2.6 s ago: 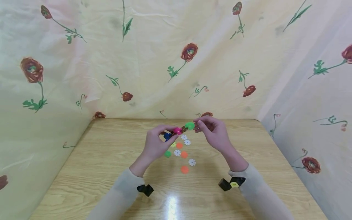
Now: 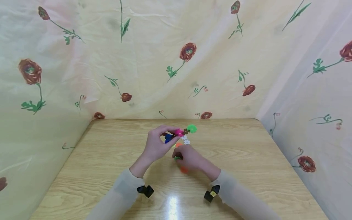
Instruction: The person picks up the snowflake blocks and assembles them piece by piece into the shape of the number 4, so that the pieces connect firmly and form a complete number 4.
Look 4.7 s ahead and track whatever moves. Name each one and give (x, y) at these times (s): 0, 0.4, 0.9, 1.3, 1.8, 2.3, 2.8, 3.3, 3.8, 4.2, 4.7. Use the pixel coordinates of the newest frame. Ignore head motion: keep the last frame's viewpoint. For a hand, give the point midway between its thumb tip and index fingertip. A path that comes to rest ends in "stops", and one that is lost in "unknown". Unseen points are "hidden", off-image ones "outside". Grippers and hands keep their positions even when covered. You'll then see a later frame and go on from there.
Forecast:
green snowflake block: (177, 158) (188, 136) (200, 125) (198, 127) (196, 127) stops
right hand: (180, 159) (193, 136) (203, 126) (201, 128) (204, 128) (202, 132) (202, 133) (200, 131) (201, 131) (202, 130) (202, 129)

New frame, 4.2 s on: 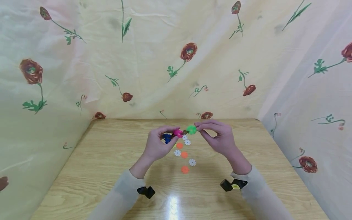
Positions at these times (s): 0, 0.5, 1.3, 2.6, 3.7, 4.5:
green snowflake block: (196, 128) (197, 129) (192, 122) (195, 124) (196, 126) (197, 128)
orange snowflake block: (185, 169) (185, 169) (185, 169) (186, 168) (205, 126) (205, 126)
right hand: (203, 130) (203, 128) (192, 145) (190, 169) (210, 125) (211, 124)

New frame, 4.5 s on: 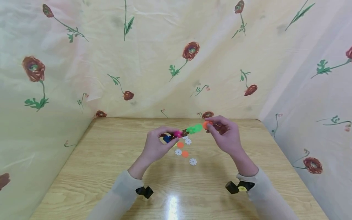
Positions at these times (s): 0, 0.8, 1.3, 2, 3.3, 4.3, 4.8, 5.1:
green snowflake block: (198, 128) (198, 129) (196, 131) (196, 132) (196, 121) (191, 118) stops
orange snowflake block: (207, 125) (206, 127) (204, 130) (203, 131) (202, 117) (197, 114) stops
right hand: (212, 123) (211, 126) (209, 129) (208, 132) (210, 118) (198, 159) (197, 161) (197, 155)

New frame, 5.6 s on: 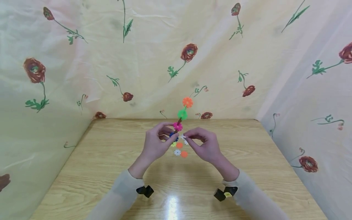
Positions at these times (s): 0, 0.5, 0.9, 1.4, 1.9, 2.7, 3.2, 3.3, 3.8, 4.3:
multicolored snowflake block assembly: (178, 126) (180, 130) (184, 131) (185, 133) (186, 130) (181, 123) stops
green snowflake block: (185, 109) (187, 114) (197, 115) (201, 121) (204, 119) (198, 110) (199, 111) stops
orange snowflake block: (188, 102) (190, 108) (202, 110) (207, 116) (210, 115) (204, 105) (205, 107) stops
white snowflake block: (184, 137) (184, 138) (183, 138) (183, 141) (182, 137) (181, 130) stops
orange snowflake block: (184, 154) (184, 154) (184, 154) (184, 154) (184, 154) (184, 154) (185, 155) (185, 156) (188, 160) (190, 159)
left hand: (183, 131) (184, 136) (185, 138) (185, 139) (184, 136) (179, 131) stops
right hand: (191, 138) (191, 139) (192, 141) (192, 143) (191, 139) (188, 149) (189, 156) (189, 157) (192, 161) (194, 161)

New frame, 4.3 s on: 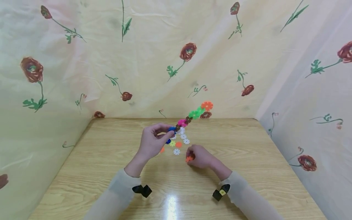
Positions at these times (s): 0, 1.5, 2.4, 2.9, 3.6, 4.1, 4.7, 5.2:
multicolored snowflake block assembly: (183, 123) (184, 124) (184, 123) (180, 126) (172, 123) (171, 122) (171, 125) (172, 126)
green snowflake block: (200, 111) (201, 111) (200, 109) (195, 114) (191, 113) (189, 110) (189, 115) (188, 113)
orange snowflake block: (207, 105) (207, 106) (205, 103) (201, 108) (197, 109) (195, 106) (195, 111) (193, 108)
orange snowflake block: (189, 159) (189, 130) (189, 128) (185, 132) (177, 130) (176, 129) (177, 132) (179, 133)
white snowflake block: (177, 152) (177, 152) (177, 152) (177, 152) (177, 152) (179, 156) (186, 157) (189, 131)
left hand: (179, 131) (182, 132) (185, 130) (187, 130) (179, 126) (179, 124) (181, 128) (182, 129)
right hand: (193, 160) (198, 131) (197, 131) (193, 134) (180, 155) (184, 157) (190, 158) (194, 133)

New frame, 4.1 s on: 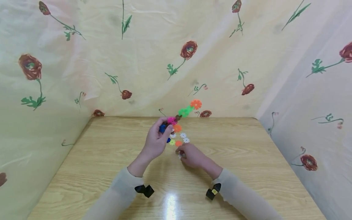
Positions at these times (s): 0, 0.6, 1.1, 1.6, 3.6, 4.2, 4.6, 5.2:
multicolored snowflake block assembly: (172, 121) (171, 124) (172, 125) (172, 126) hidden (174, 128) stops
green snowflake block: (190, 109) (189, 114) (188, 112) (188, 114) hidden (192, 117) (194, 117) (190, 116)
orange snowflake block: (196, 105) (196, 110) (194, 107) (195, 110) hidden (199, 112) (201, 113) (197, 111)
orange snowflake block: (177, 128) (178, 131) (179, 131) (178, 132) hidden (180, 135) stops
white snowflake block: (179, 155) (186, 156) (190, 130) (187, 134) stops
left hand: (179, 123) (181, 127) (183, 128) (183, 130) unknown
right hand: (184, 155) (190, 157) (194, 132) (193, 135) stops

